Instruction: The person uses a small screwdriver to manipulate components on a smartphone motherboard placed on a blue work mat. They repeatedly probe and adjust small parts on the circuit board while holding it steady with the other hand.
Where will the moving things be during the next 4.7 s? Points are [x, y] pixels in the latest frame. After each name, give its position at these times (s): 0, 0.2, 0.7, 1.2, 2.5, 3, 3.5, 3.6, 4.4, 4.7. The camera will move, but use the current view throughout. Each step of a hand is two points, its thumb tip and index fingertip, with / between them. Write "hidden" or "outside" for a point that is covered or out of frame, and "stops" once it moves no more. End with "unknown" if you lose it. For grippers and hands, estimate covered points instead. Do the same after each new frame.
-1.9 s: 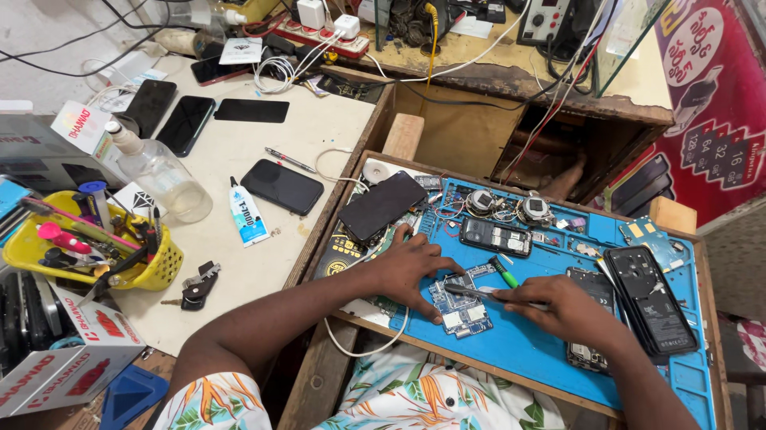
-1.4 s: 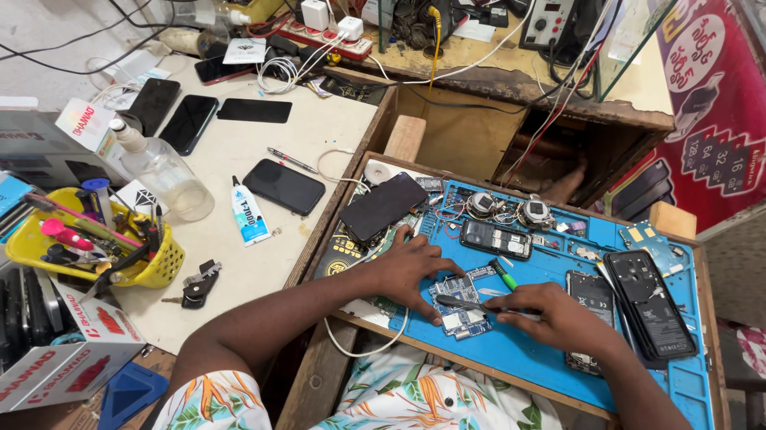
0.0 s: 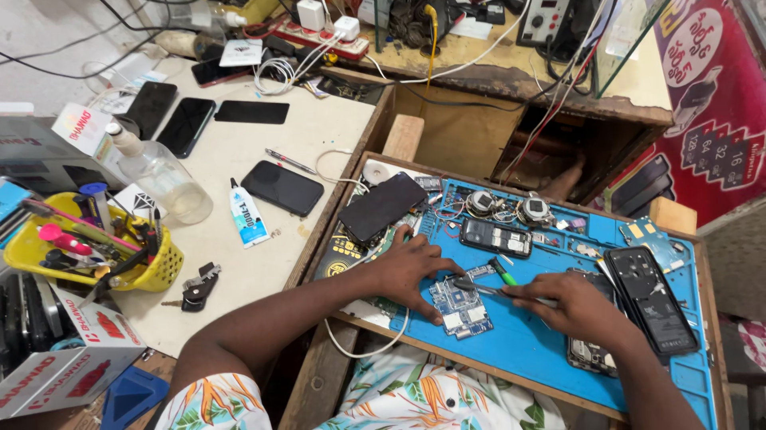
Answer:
small dark cleaning brush: [500, 293] [492, 293] [490, 291] [505, 281] [490, 306] stops
right hand: [525, 311]/[501, 290] [514, 309]/[491, 286] [522, 313]/[490, 286] [538, 304]/[511, 280] [514, 322]/[489, 303] [510, 321]/[490, 304] stops

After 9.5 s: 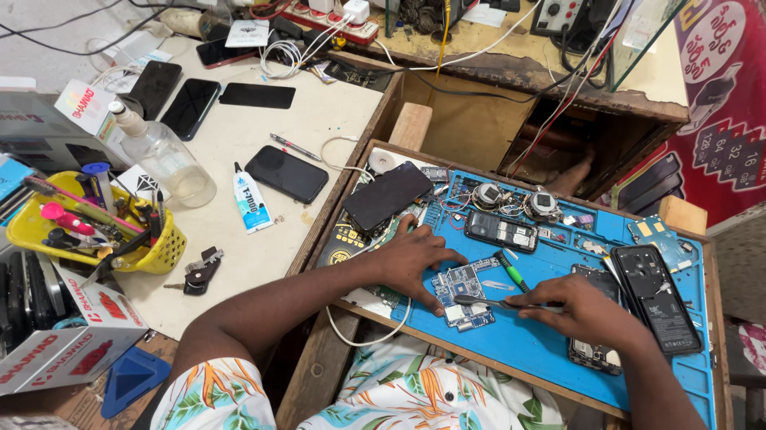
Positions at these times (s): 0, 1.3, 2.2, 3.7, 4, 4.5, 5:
small dark cleaning brush: [503, 303] [492, 300] [492, 299] [496, 304] [496, 303] [496, 304] [487, 305]
right hand: [523, 317]/[504, 299] [510, 313]/[492, 295] [509, 312]/[492, 295] [515, 319]/[496, 300] [514, 319]/[497, 299] [516, 319]/[497, 298] [507, 322]/[485, 301]

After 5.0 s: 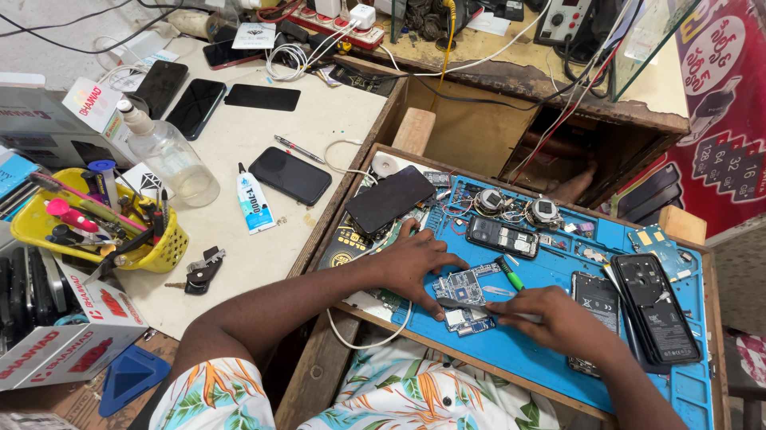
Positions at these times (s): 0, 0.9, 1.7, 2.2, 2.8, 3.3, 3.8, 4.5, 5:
small dark cleaning brush: [487, 309] [502, 293] [523, 299] [497, 296] [495, 300] stops
left hand: [435, 325]/[464, 270] [435, 323]/[462, 268] [435, 327]/[459, 270] [433, 337]/[463, 276] [442, 339]/[461, 271] stops
right hand: [506, 327]/[485, 306] [534, 317]/[504, 289] [538, 318]/[525, 298] [521, 314]/[497, 290] [514, 320]/[492, 297] stops

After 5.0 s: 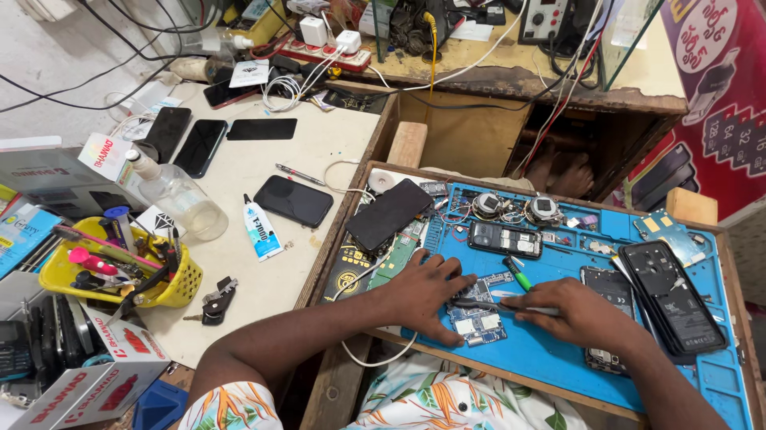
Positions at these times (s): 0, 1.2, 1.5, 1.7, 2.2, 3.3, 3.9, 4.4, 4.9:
small dark cleaning brush: [502, 307] [494, 314] [500, 305] [496, 325] [501, 323] [498, 309] [488, 322] [496, 306] [501, 310]
right hand: [521, 322]/[498, 300] [517, 331]/[494, 310] [525, 323]/[501, 304] [514, 339]/[495, 323] [523, 335]/[502, 319] [530, 326]/[502, 309] [516, 338]/[490, 320] [519, 324]/[491, 302] [525, 325]/[496, 304]

